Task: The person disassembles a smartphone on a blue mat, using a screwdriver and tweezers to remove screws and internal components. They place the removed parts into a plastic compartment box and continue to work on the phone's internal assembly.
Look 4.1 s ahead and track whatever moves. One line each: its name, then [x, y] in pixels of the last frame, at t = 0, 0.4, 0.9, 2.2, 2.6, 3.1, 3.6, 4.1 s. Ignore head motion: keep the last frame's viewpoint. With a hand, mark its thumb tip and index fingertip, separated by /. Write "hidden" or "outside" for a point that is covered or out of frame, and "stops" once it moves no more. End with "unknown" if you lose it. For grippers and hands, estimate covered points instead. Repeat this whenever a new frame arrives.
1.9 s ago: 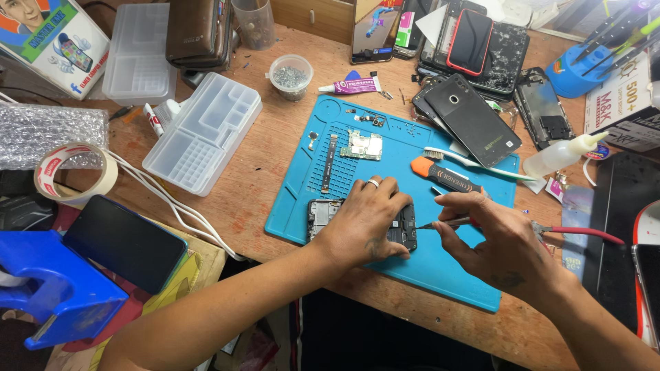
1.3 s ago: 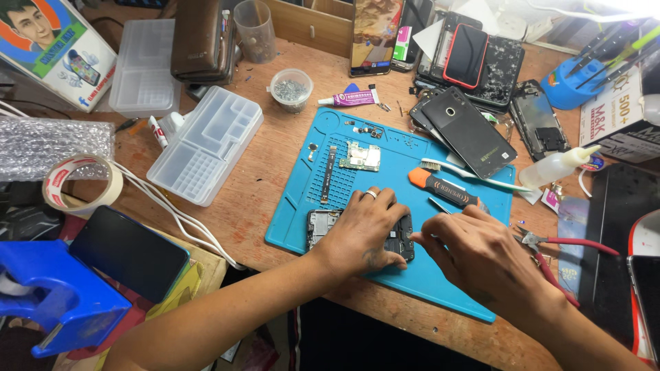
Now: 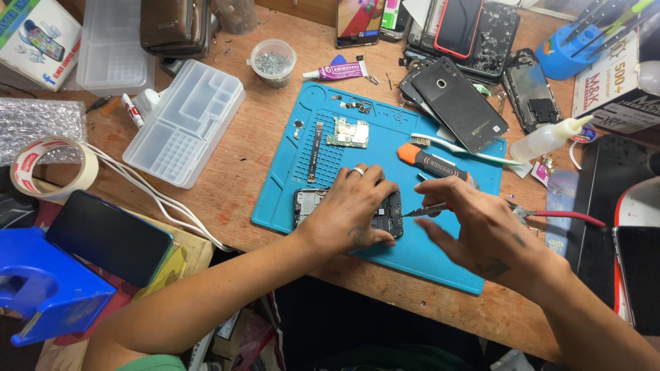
precision screwdriver with red cap: [435, 209] [439, 207] [442, 196] [447, 211] [436, 215] [430, 217] [432, 220] [435, 212]
left hand: [390, 249]/[395, 191] [396, 236]/[397, 195] [395, 204]/[391, 200] [402, 212]/[390, 171] [391, 244]/[385, 189] stops
right hand: [418, 226]/[422, 190] [425, 219]/[428, 189] [431, 208]/[441, 176] [428, 223]/[433, 195] [417, 227]/[418, 200] [410, 226]/[418, 214] [424, 231]/[420, 215] [415, 231]/[422, 198]

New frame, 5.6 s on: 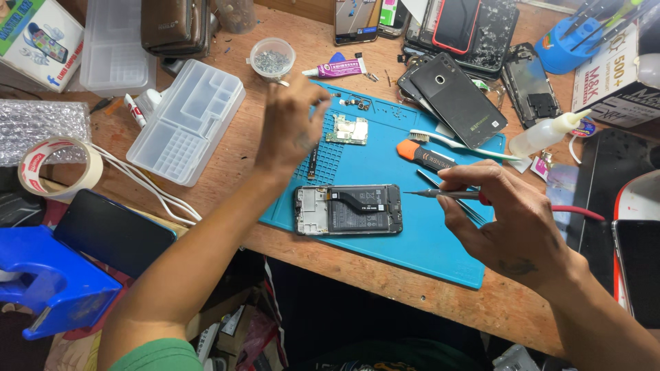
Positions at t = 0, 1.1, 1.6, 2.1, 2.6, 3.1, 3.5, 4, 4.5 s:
precision screwdriver with red cap: [450, 194] [426, 210] [421, 210] [418, 218] [423, 221] [426, 213] [425, 214] [430, 213] [438, 206]
left hand: [330, 103]/[329, 101] [402, 234]/[395, 173] [388, 244]/[388, 183] [388, 243]/[387, 184] [387, 244]/[388, 184] [387, 242]/[388, 183] [387, 243]/[387, 183] [395, 237]/[395, 184] [399, 216]/[398, 213]
right hand: [441, 203]/[449, 177] [421, 224]/[423, 199] [414, 227]/[416, 202] [407, 233]/[420, 225] [413, 237]/[416, 217] [418, 239]/[420, 205] [417, 233]/[419, 203] [429, 228]/[421, 203] [427, 222]/[429, 196]

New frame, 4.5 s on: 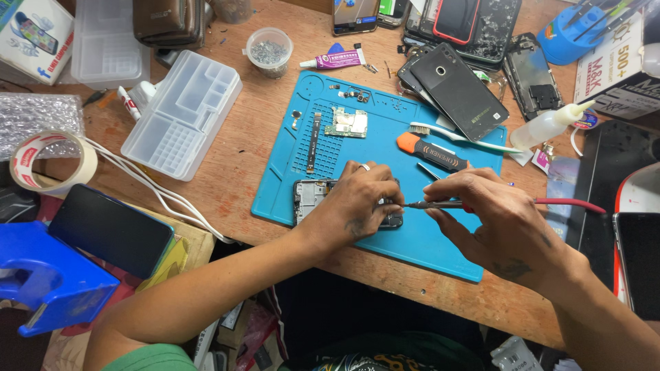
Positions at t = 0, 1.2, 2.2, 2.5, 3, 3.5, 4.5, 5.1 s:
opened smartphone chassis with battery: [349, 204] [349, 204] [347, 201] [348, 202] [351, 207] [357, 204] stops
precision screwdriver with red cap: [445, 205] [453, 193] [444, 200] [455, 203] [464, 222] stops
left hand: [399, 212]/[398, 209] [331, 98]/[336, 98] [381, 237]/[384, 175] [384, 236]/[383, 178] [382, 243]/[387, 187] [389, 240]/[395, 188] [394, 245]/[404, 188] [395, 240]/[400, 181]
right hand: [428, 218]/[430, 192] [442, 205]/[452, 177] [427, 218]/[426, 193] [443, 215]/[446, 189] [433, 193]/[433, 173] [412, 197]/[404, 185] [424, 196]/[419, 190] [418, 210]/[410, 186]

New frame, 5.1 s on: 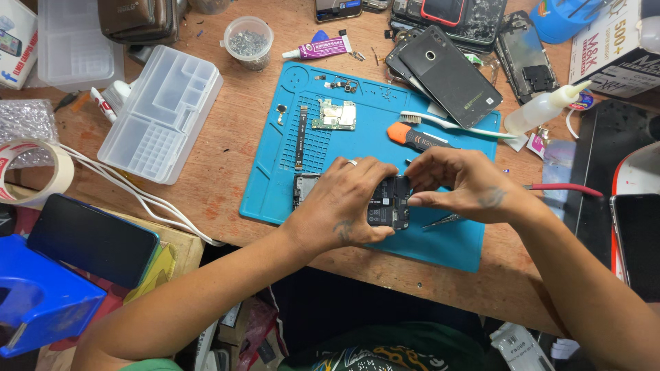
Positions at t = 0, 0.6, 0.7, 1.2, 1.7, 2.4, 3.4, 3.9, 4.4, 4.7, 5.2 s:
opened smartphone chassis with battery: [352, 201] [358, 202] [357, 199] [361, 195] [382, 183] [387, 188] [392, 191] [416, 192] [389, 162] stops
left hand: [391, 235]/[394, 175] [377, 244]/[393, 181] [375, 238]/[392, 181] [381, 220]/[384, 185] [392, 212]/[383, 197] [391, 215]/[384, 200] [390, 205]/[385, 193] [388, 199]/[392, 119] [380, 173]/[384, 180] [376, 172]/[381, 181] [374, 173]/[379, 187]
right hand: [413, 203]/[404, 178] [424, 194]/[411, 184] [422, 198]/[411, 187] [415, 206]/[405, 198] [412, 209]/[393, 199] [418, 213]/[398, 199] [416, 218]/[407, 190] [445, 219]/[448, 223] [419, 214]/[429, 205] [410, 225]/[426, 204] [406, 226]/[415, 207]

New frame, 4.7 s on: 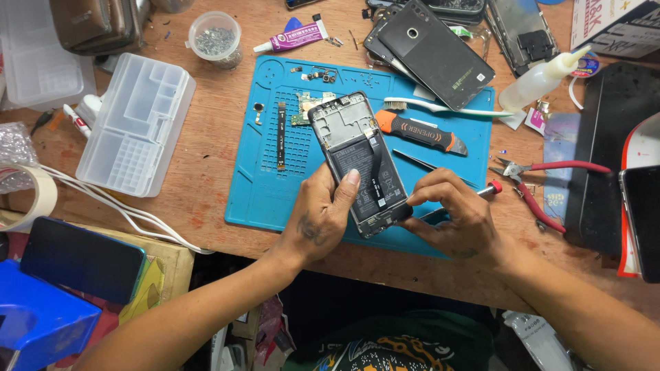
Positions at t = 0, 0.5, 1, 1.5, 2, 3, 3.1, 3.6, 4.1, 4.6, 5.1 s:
metal tweezers: [429, 167] [429, 167] [429, 167] [429, 167] [429, 167] [429, 167] [429, 167] [429, 167] [448, 154] [434, 195] [426, 188]
left hand: [356, 170]/[364, 178] [354, 171]/[363, 183] [358, 173]/[365, 180] [359, 171]/[369, 178] [356, 170]/[364, 179] [361, 169]/[365, 174] [363, 173]/[364, 176] [349, 182]/[332, 176] [342, 184]/[323, 161] [348, 194]/[323, 168] [362, 233]/[347, 191]
right hand: [400, 220]/[413, 198] [396, 221]/[402, 202] [397, 218]/[399, 201] [394, 224]/[395, 210] [390, 227]/[385, 211] [439, 220]/[437, 201] [459, 215]/[452, 195] [454, 187]/[461, 168] [438, 198]/[436, 171] [411, 212]/[409, 201] [413, 204]/[408, 197]

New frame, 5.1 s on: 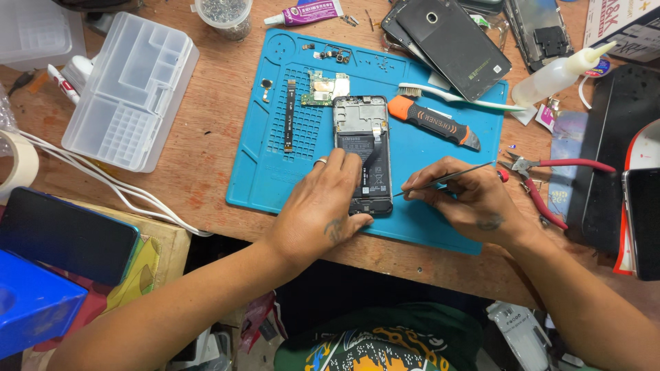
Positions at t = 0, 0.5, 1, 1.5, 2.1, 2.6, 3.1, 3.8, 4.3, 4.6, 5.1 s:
metal tweezers: [444, 179] [440, 166] [452, 197] [398, 200] [397, 200] [393, 196] [390, 199] [400, 194] [403, 194] [400, 206] [407, 191]
left hand: [368, 222]/[356, 178] [370, 220]/[358, 178] [371, 221]/[359, 176] [371, 222]/[357, 178] [371, 225]/[357, 182] [371, 220]/[358, 180] [369, 219]/[355, 183] [372, 219]/[358, 179] [375, 222]/[359, 177] [376, 214]/[357, 179] [381, 219]/[360, 172]
right hand: [420, 196]/[417, 188] [416, 193]/[413, 187] [441, 196]/[411, 196] [434, 206]/[409, 195] [436, 202]/[408, 191] [423, 190]/[394, 187] [430, 204]/[414, 192] [429, 188]/[409, 188] [429, 187]/[410, 189] [418, 198]/[407, 199] [436, 193]/[416, 185]

